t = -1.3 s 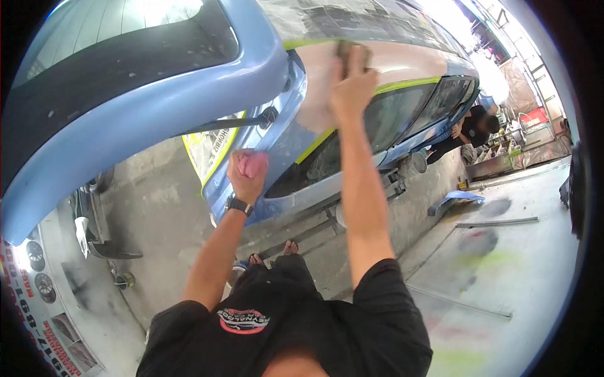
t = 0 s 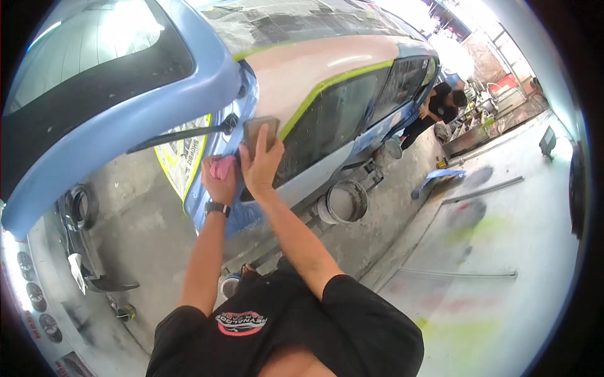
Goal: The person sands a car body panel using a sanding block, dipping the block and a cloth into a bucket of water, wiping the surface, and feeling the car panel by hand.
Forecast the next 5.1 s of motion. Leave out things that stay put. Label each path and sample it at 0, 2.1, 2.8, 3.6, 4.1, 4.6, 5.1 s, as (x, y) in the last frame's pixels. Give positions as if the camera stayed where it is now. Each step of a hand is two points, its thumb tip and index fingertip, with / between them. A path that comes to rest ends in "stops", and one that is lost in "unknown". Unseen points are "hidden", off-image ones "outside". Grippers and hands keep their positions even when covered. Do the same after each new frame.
brown sanding block: (261, 138) hidden (338, 212) (296, 134) (293, 83) (290, 87) (278, 115)
pink cloth: (222, 168) hidden (204, 169) (221, 174) stops

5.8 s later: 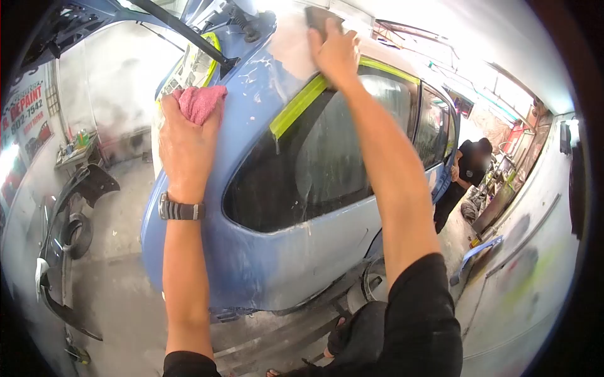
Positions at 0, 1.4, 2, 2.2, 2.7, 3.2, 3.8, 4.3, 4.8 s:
brown sanding block: (324, 30) (293, 46) (311, 19) (292, 41) (303, 20) (309, 13) (289, 53) (290, 31) (299, 14)
right hand: (308, 36)/(329, 23) (279, 46)/(301, 20) (296, 20)/(314, 15) (280, 47)/(300, 29) (287, 28)/(306, 16) (293, 18)/(313, 5) (277, 54)/(297, 32) (274, 32)/(296, 18) (283, 16)/(301, 3)

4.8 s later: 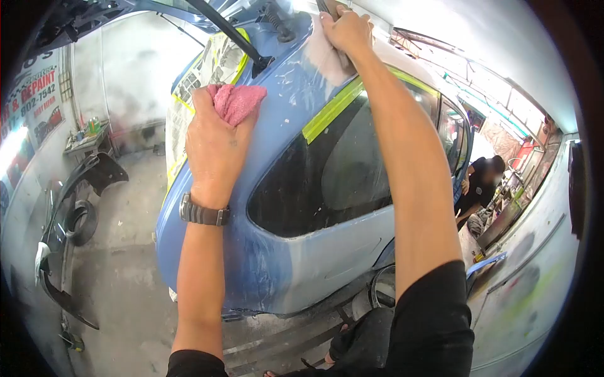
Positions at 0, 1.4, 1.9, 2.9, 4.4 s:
brown sanding block: (334, 19) (353, 33) (333, 51) (344, 38) (327, 38)
right hand: (318, 19)/(336, 8) (339, 35)/(355, 25) (322, 48)/(340, 32) (326, 37)/(343, 23) (314, 41)/(334, 28)

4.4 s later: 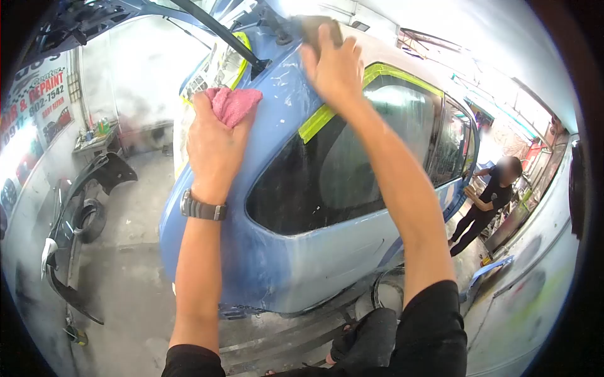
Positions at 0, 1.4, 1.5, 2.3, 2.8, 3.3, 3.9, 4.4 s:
brown sanding block: (322, 40) (325, 107) (323, 108) (345, 117) (317, 93) (355, 52) (332, 70) (354, 75)
pink cloth: (233, 106) (314, 77) (329, 96) (399, 229) (404, 307) stops
left hand: (252, 105)/(218, 95) (338, 78)/(315, 63) (351, 99)/(330, 72) (352, 154)/(362, 113) (313, 117)/(330, 88) (362, 60)/(362, 49) (330, 83)/(347, 64) (349, 80)/(362, 65)
right hand: (309, 44)/(329, 30) (336, 61)/(316, 76) (361, 66)/(322, 90) (415, 216)/(407, 220) (402, 302)/(403, 307) (397, 304)/(400, 309) (398, 301)/(403, 302) (397, 301)/(401, 303)

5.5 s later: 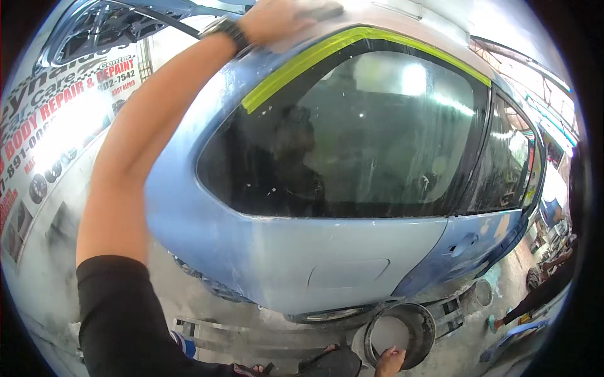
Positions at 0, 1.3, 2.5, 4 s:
brown sanding block: (316, 14) (305, 10) (307, 6) (296, 18)
left hand: (311, 19)/(325, 8) (290, 25)/(306, 6) (292, 24)/(311, 3) (284, 34)/(304, 13)

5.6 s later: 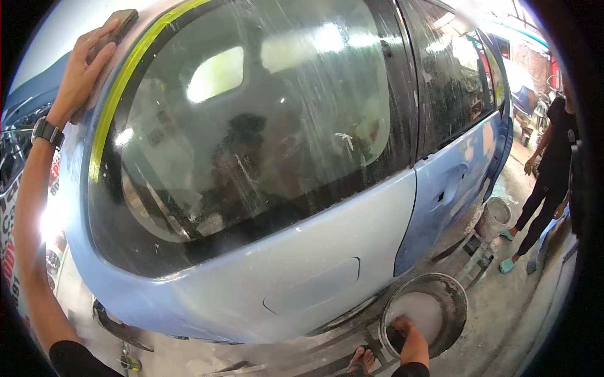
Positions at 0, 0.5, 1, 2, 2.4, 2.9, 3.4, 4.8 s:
brown sanding block: (111, 34) hidden hidden hidden hidden (89, 56) (88, 58) (60, 95)

